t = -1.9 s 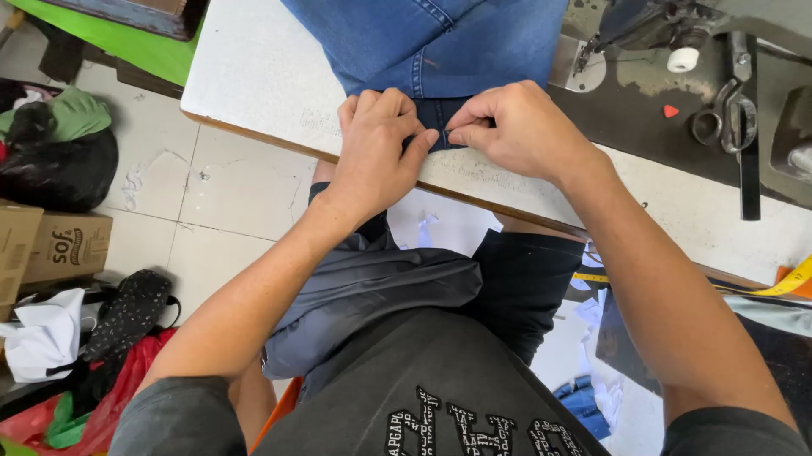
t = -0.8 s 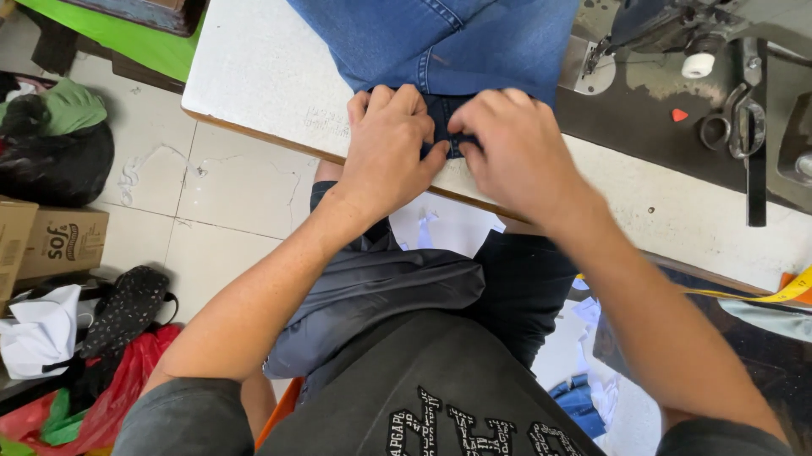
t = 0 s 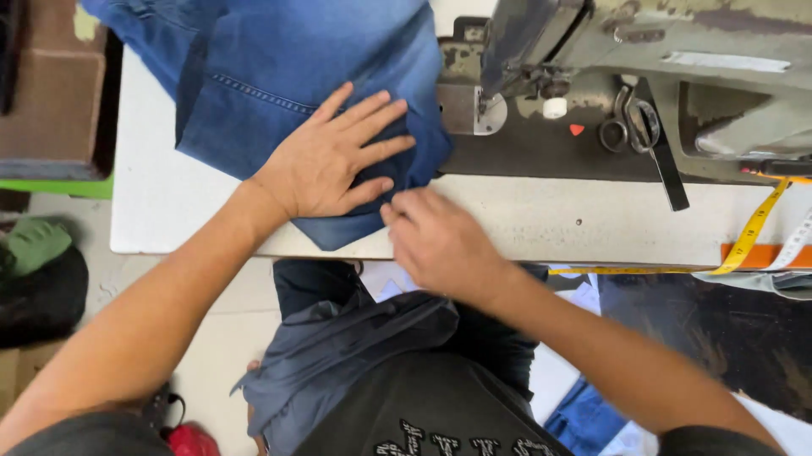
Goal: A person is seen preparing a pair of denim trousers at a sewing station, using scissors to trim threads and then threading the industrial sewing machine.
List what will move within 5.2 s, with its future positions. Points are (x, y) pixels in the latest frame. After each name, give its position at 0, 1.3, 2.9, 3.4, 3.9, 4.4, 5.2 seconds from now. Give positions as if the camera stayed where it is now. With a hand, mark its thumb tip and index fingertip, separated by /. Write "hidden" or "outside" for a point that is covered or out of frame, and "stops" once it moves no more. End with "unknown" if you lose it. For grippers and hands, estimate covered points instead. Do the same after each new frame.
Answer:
blue denim shorts: (298, 70) (267, 162) (301, 102) (292, 102) (278, 141) (329, 119) (295, 126)
left hand: (391, 185)/(412, 141) (464, 146)/(446, 142) (485, 58)/(483, 56) (462, 85)/(450, 38) (431, 139)/(436, 142) (270, 143)/(276, 137) (440, 250)/(430, 244)
right hand: (389, 227)/(391, 222) (446, 215)/(443, 197) (545, 108)/(546, 112) unknown

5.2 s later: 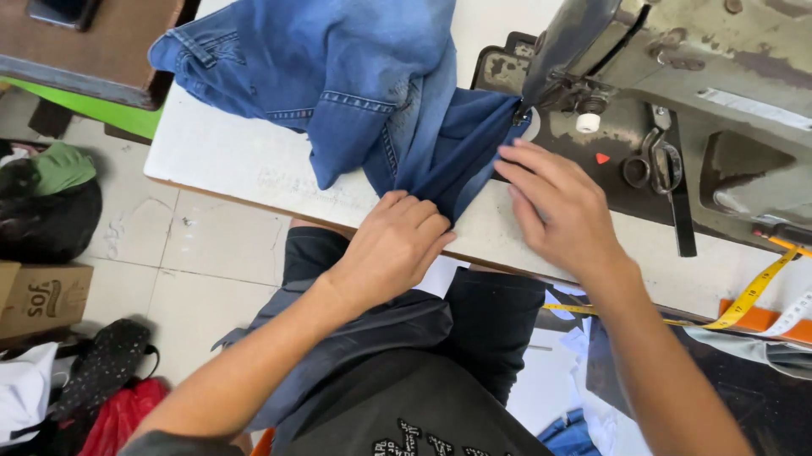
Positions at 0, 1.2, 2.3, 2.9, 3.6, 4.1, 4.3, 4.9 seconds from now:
blue denim shorts: (349, 82) (338, 92) (351, 89) (358, 71) (386, 78) (395, 77) (385, 78) (329, 108)
left hand: (454, 233)/(446, 225) (446, 213)/(437, 235) (484, 196)/(489, 179) (488, 160)/(498, 146) unknown
right hand: (512, 185)/(494, 166) (474, 158)/(475, 153) (496, 229)/(492, 224) (510, 188)/(510, 198) (527, 158)/(513, 156) (502, 184)/(503, 158) (478, 177)/(489, 174) (399, 259)/(431, 261)

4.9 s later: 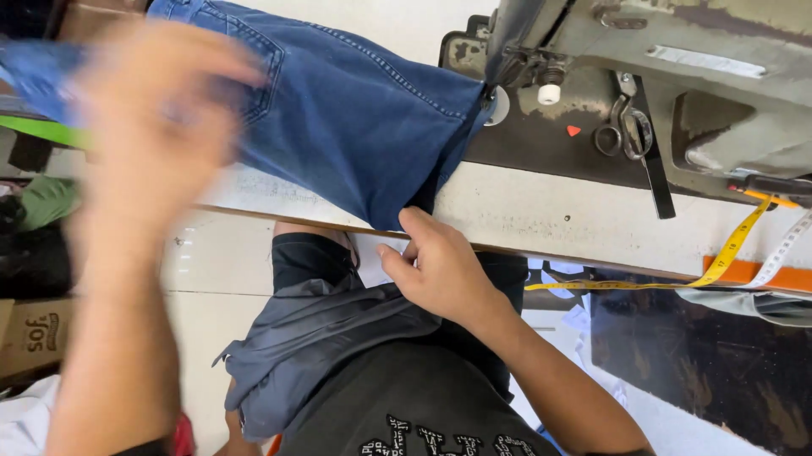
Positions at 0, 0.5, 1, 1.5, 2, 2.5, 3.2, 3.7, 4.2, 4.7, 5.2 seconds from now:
blue denim shorts: (298, 108) (267, 103) (268, 103) (264, 102) (267, 108) (267, 108) (267, 135) (279, 138) (277, 137) (290, 117) (292, 99)
left hand: (200, 119)/(246, 91) (404, 200)/(404, 192) (409, 195)/(402, 172) (407, 191)/(399, 186) (390, 188)/(388, 205) (396, 188)/(395, 207) (461, 195)/(453, 193) (462, 187)/(451, 188) (463, 160)/(454, 166) (471, 132)/(462, 136) (476, 100)/(465, 104)
right hand: (385, 250)/(416, 249) (453, 168)/(440, 151) (434, 167)/(428, 157) (422, 160)/(433, 161) (421, 152)/(422, 149) (434, 174)/(419, 160) (477, 212)/(470, 207) (482, 205)/(473, 197) (487, 182)/(480, 176) (489, 158)/(484, 150) (487, 147)/(490, 127)

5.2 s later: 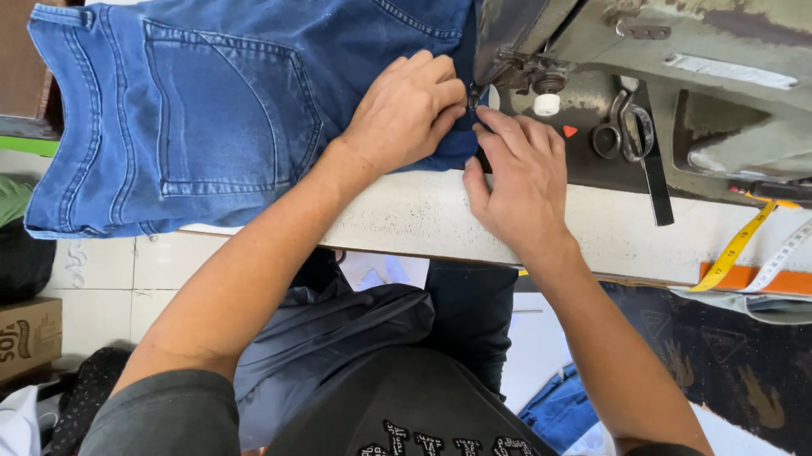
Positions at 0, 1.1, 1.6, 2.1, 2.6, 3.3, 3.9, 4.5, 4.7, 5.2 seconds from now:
blue denim shorts: (247, 108) (245, 123) (287, 122) (226, 91) (259, 102) (261, 103) (253, 121) (251, 127) (256, 116) (260, 78)
left hand: (460, 103)/(449, 107) (452, 271)/(459, 269) (214, 120)/(200, 85) (399, 215)/(408, 223) (414, 230)/(405, 213) (401, 213)/(389, 220) (469, 238)/(448, 247) (443, 194)/(452, 168) (447, 178)/(458, 151) (444, 137)/(457, 104)
right hand: (474, 157)/(476, 134) (456, 229)/(470, 168) (443, 248)/(432, 223) (377, 277)/(363, 244) (443, 160)/(431, 152) (435, 153)/(440, 154) (458, 230)/(449, 226) (464, 238)/(459, 236) (472, 219)/(466, 221) (480, 178)/(472, 187)

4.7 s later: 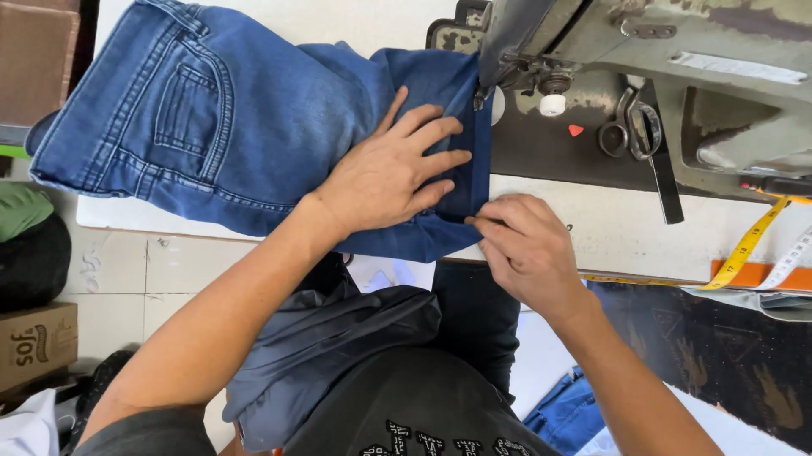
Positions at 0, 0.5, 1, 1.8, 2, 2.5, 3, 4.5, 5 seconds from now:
blue denim shorts: (266, 127) (270, 90) (268, 67) (294, 118) (287, 114) (289, 94) (295, 99) (292, 72) (293, 57)
left hand: (454, 183)/(465, 156) (451, 143)/(463, 110) (428, 129)/(437, 130) (460, 217)/(456, 179) (464, 203)/(459, 171) (468, 193)/(440, 198) (464, 173)/(450, 171) (468, 95)/(458, 100) (471, 86)/(458, 87)
right hand: (480, 223)/(474, 226) (487, 183)/(480, 192) (489, 154)/(475, 154) (467, 259)/(465, 250) (469, 246)/(467, 238) (476, 215)/(473, 211) (472, 213)/(468, 196) unknown

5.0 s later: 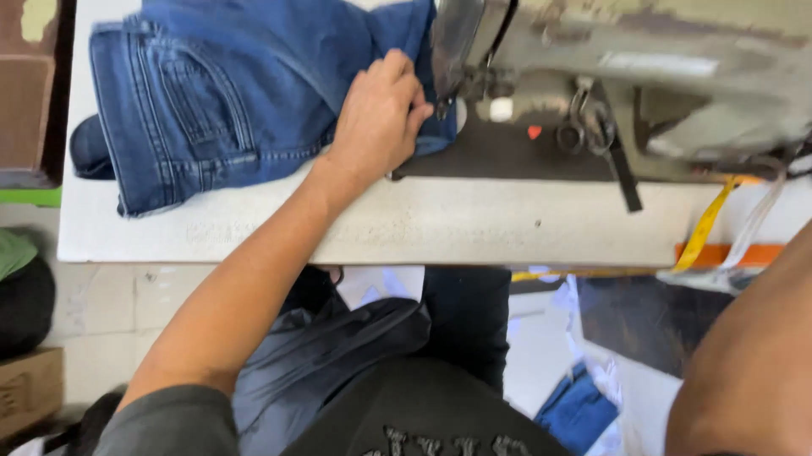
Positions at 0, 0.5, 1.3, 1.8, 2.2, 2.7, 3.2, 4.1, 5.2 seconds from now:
blue denim shorts: (260, 89) (237, 103) (139, 148) (300, 152) (281, 157) (283, 165) (281, 165) (290, 170) (293, 161)
metal tailor's scissors: (584, 114) (584, 114) (386, 258) (411, 306) (403, 307) (409, 315) (377, 333) (409, 317) (395, 322)
left hand: (430, 107)/(417, 108) (381, 122)/(374, 132) (318, 184)/(309, 187) (325, 136)/(306, 73) (327, 277)/(334, 248) (312, 258)/(319, 256) (303, 258)/(312, 259) (287, 271)/(255, 295) (312, 268)/(316, 261)

